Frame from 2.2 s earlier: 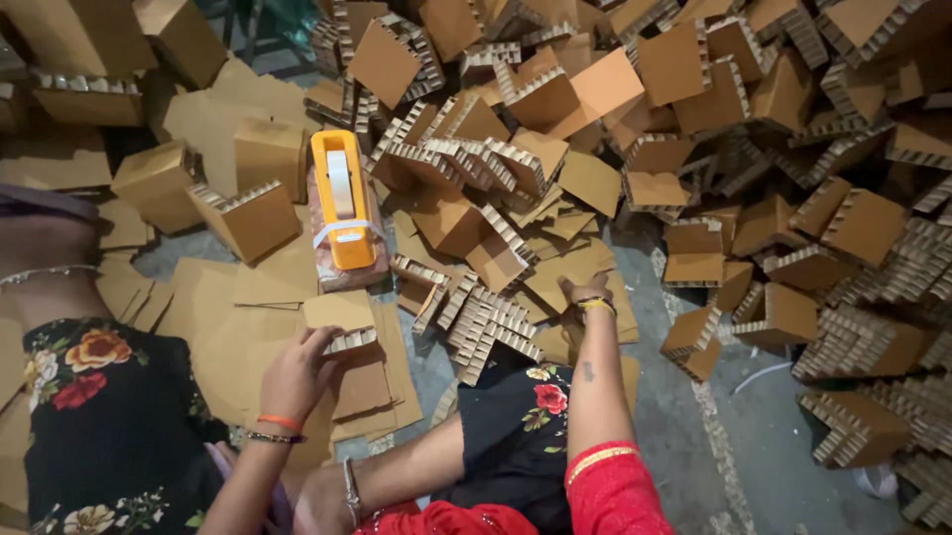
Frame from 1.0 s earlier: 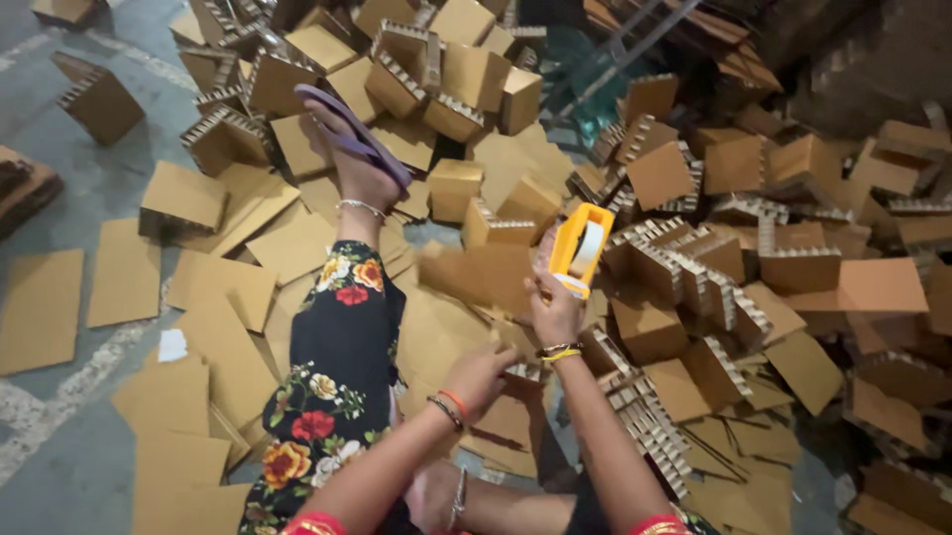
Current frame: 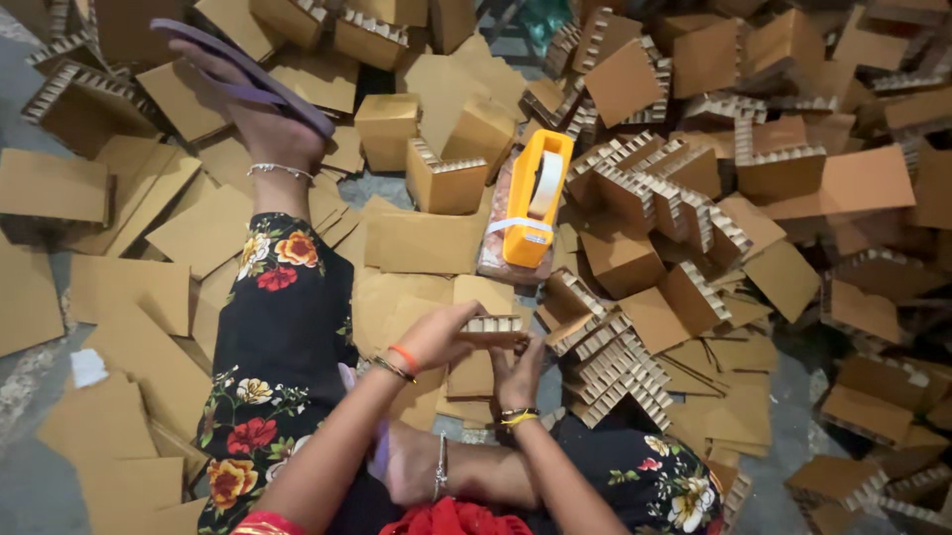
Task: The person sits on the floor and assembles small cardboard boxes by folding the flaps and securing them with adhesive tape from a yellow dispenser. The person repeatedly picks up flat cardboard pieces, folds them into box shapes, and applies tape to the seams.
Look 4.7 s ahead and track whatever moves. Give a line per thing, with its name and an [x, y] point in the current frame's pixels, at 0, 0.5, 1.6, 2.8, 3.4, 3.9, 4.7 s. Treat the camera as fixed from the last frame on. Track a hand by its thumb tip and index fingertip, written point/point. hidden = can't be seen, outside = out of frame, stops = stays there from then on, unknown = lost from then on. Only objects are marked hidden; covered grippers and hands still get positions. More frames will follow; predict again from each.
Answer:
honeycomb cardboard corner piece: [489, 333] [490, 328] [511, 315] [524, 289] [515, 297] [502, 299] [512, 290]
flat cardboard sheet: [489, 342] [489, 336] [509, 323] [521, 299] [519, 305] [496, 305] [510, 298]
left hand: [471, 353]/[482, 321] [472, 337]/[482, 317] [491, 318]/[501, 295] [501, 291]/[521, 273] [464, 306]/[460, 280] [477, 307]/[474, 255] [489, 287]/[503, 266]
right hand: [494, 345]/[519, 332] [492, 341]/[504, 319] [562, 246]/[565, 234] [532, 251]/[530, 254] [569, 291]/[541, 287] [518, 314]/[522, 286] [513, 298]/[514, 317]

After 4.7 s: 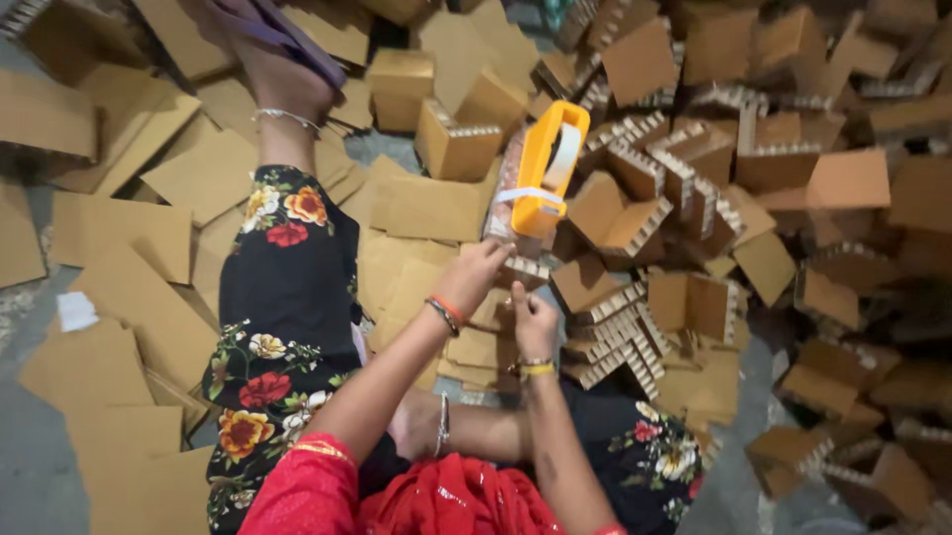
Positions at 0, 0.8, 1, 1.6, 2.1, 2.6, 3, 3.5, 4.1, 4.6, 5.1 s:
honeycomb cardboard corner piece: [519, 276] [524, 305] [530, 310] [516, 302] [524, 284] [529, 269] [534, 259] [527, 321] hidden hidden hidden
flat cardboard sheet: [516, 284] [516, 312] [530, 304] [512, 309] [522, 293] [526, 276] [533, 266] [524, 316] hidden hidden hidden
honeycomb cardboard corner piece: [619, 220] [619, 220] [619, 220] [619, 220] [619, 220] [619, 220] [619, 220] [619, 220] [620, 218] [608, 253] [491, 316]
left hand: [496, 271]/[512, 251] [508, 301]/[527, 287] [509, 324]/[527, 313] [504, 306]/[532, 272] [498, 286]/[517, 261] [524, 265]/[520, 236] [523, 265]/[518, 233] [516, 347]/[533, 328] [384, 137]/[377, 121] [468, 274]/[463, 257] [497, 278]/[488, 251]
right hand: [517, 284]/[515, 302] [537, 267]/[539, 268] [538, 297]/[538, 292] [512, 306]/[522, 283] [556, 202]/[561, 207] [534, 269]/[538, 293] [552, 224]/[548, 226] [537, 314]/[534, 304] [616, 243]/[646, 216] [639, 278]/[662, 252] [526, 314]/[504, 287]

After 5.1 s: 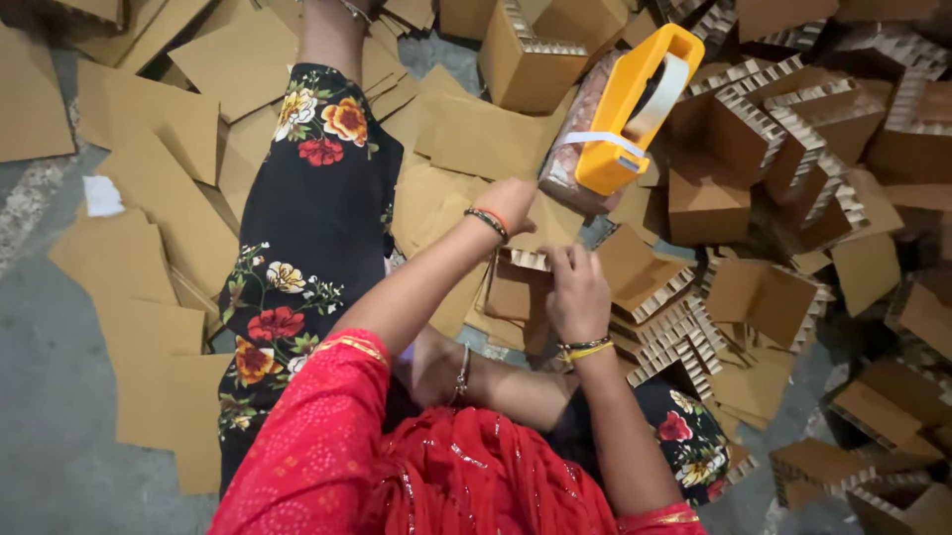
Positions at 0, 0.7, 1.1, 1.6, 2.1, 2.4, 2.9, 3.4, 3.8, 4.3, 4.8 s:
honeycomb cardboard corner piece: [524, 282] [517, 289] [520, 275] [518, 281] [521, 294] [520, 304] [530, 277] [532, 279] [536, 267] [542, 273] [546, 244]
flat cardboard sheet: [485, 140] [485, 140] [444, 121] [464, 121] [454, 135] [478, 130] [522, 168] [524, 296] [530, 277] [534, 282] [541, 251]
left hand: [534, 231]/[529, 198] [526, 281]/[528, 244] [513, 249]/[515, 244] [524, 254]/[535, 251] [524, 258]/[540, 254] [527, 262]/[540, 261] [522, 253]/[534, 240] [505, 250]/[519, 239] [504, 281]/[524, 248] [526, 288]/[532, 259] [530, 271]/[536, 252]
right hand: [563, 281]/[543, 248] [544, 280]/[556, 230] [489, 148]/[472, 106] [478, 165]/[497, 122] [499, 153]/[490, 118] [498, 164]/[492, 133] [544, 184]/[553, 154] [534, 300]/[569, 285] [540, 275]/[550, 252] [538, 279]/[546, 260] [633, 139]/[626, 141]

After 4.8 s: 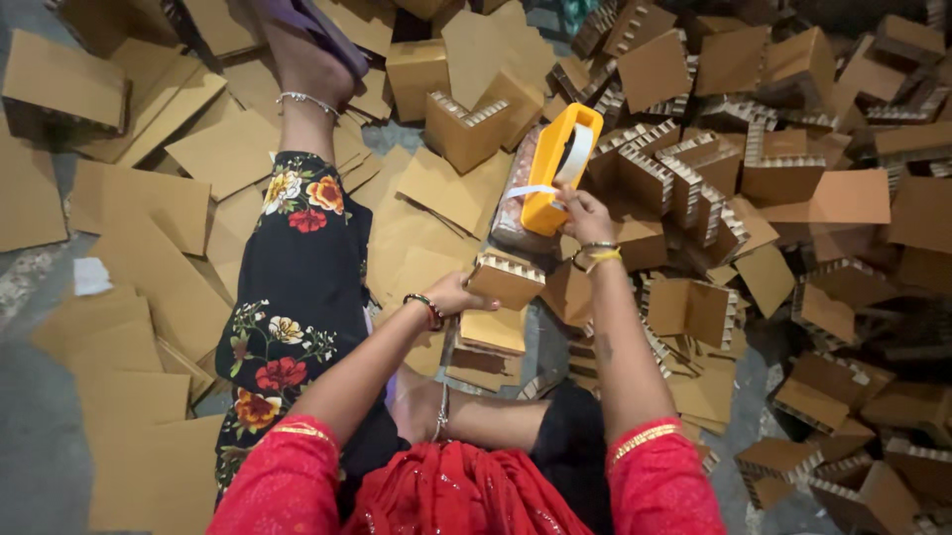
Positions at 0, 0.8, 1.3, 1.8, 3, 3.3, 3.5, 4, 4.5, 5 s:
honeycomb cardboard corner piece: [506, 278] [525, 263] [531, 270] [537, 340] [502, 300] [523, 265] [522, 263] [532, 262] [535, 259] [520, 292]
flat cardboard sheet: [503, 285] [521, 269] [526, 276] [543, 341] [498, 306] [521, 271] [520, 268] [530, 266] [530, 267] [523, 292]
left hand: [496, 307]/[500, 291] [514, 290]/[520, 268] [518, 294]/[517, 268] [512, 327]/[522, 318] [500, 293]/[508, 275] [511, 269]/[524, 248] [516, 263]/[529, 240] [511, 252]/[533, 239] [513, 260]/[532, 245] [501, 309]/[514, 301]
right hand: [569, 188]/[565, 191] [519, 273]/[547, 249] [544, 240]/[541, 242] [540, 300]/[538, 268] [565, 180]/[561, 187] [560, 250]/[549, 262] [538, 271]/[530, 283] [521, 281]/[549, 292] [543, 234]/[552, 243] [538, 276]/[541, 265]

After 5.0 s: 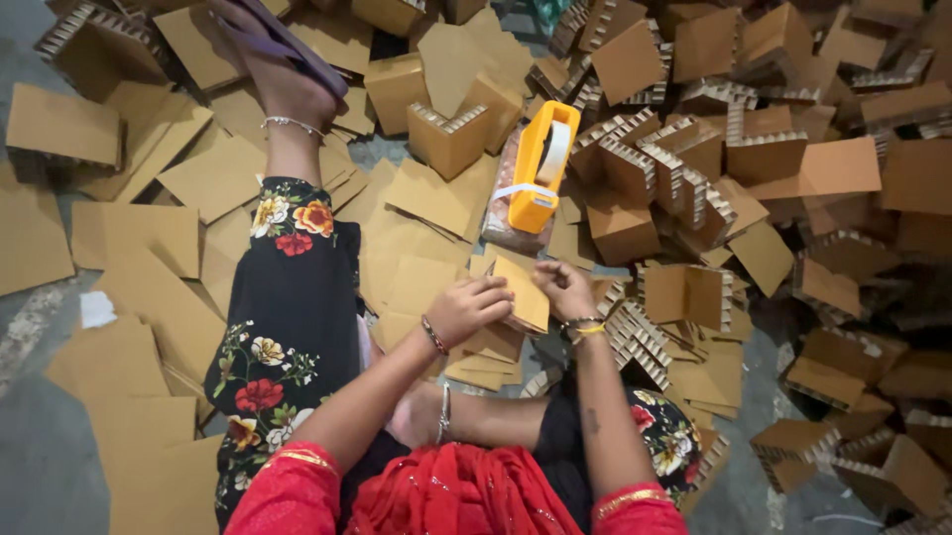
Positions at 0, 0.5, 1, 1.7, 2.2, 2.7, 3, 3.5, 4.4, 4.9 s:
honeycomb cardboard corner piece: [516, 294] [513, 291] [513, 284] [514, 248] [501, 282] [501, 325] [521, 315] [514, 303] [483, 366] hidden
flat cardboard sheet: [519, 294] [511, 298] [509, 293] [511, 258] [498, 291] [503, 318] [523, 310] [517, 297] [486, 364] hidden
left hand: [497, 312]/[509, 303] [496, 295]/[518, 268] [492, 282]/[505, 266] [516, 248]/[509, 229] [486, 285]/[494, 253] [496, 341]/[512, 333] [500, 336]/[503, 328] [489, 316]/[497, 283] [456, 350]/[467, 341] [302, 198]/[317, 216]
right hand: [533, 278]/[535, 267] [516, 294]/[515, 268] [558, 197]/[554, 197] [514, 261]/[523, 274] [518, 259]/[514, 240] [530, 298]/[513, 295] [527, 337]/[525, 283] [574, 276]/[539, 267] [527, 371]/[508, 316] [703, 222]/[744, 201]

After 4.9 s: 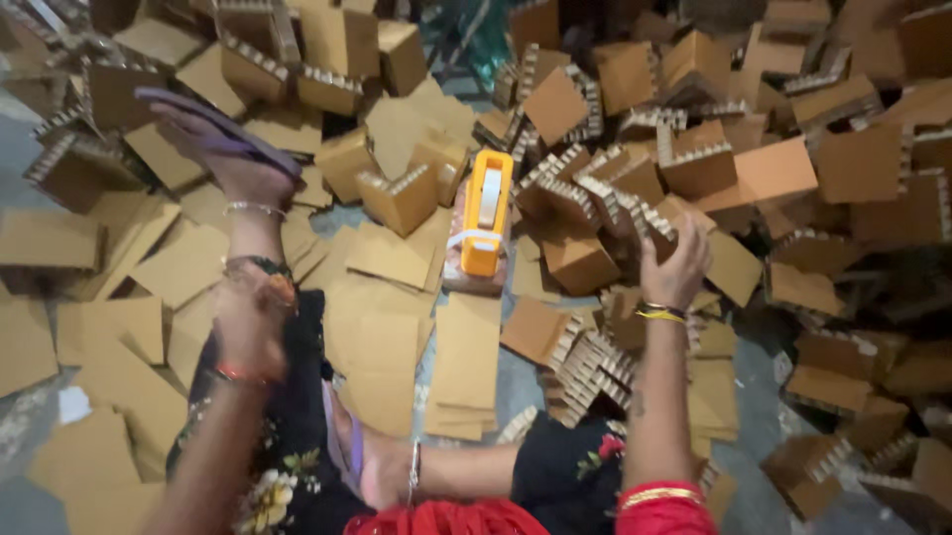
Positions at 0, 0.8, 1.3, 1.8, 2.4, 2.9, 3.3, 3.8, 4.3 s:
honeycomb cardboard corner piece: [654, 230] [493, 334] [496, 355] [476, 349] [469, 360] stops
left hand: [250, 268]/[266, 283] [445, 342]/[440, 320] [331, 285]/[319, 279] [289, 233]/[289, 225] [472, 303]/[455, 301] [476, 339]/[467, 324] [472, 358]/[476, 315] [460, 348]/[464, 337] [465, 340]/[471, 330]
right hand: [649, 240]/[682, 215] [480, 384]/[480, 366] [523, 353]/[525, 311] [502, 340]/[500, 315] [500, 351]/[489, 331] [499, 348]/[486, 320] [506, 354]/[485, 321] [492, 358]/[490, 343] [387, 271]/[381, 230]

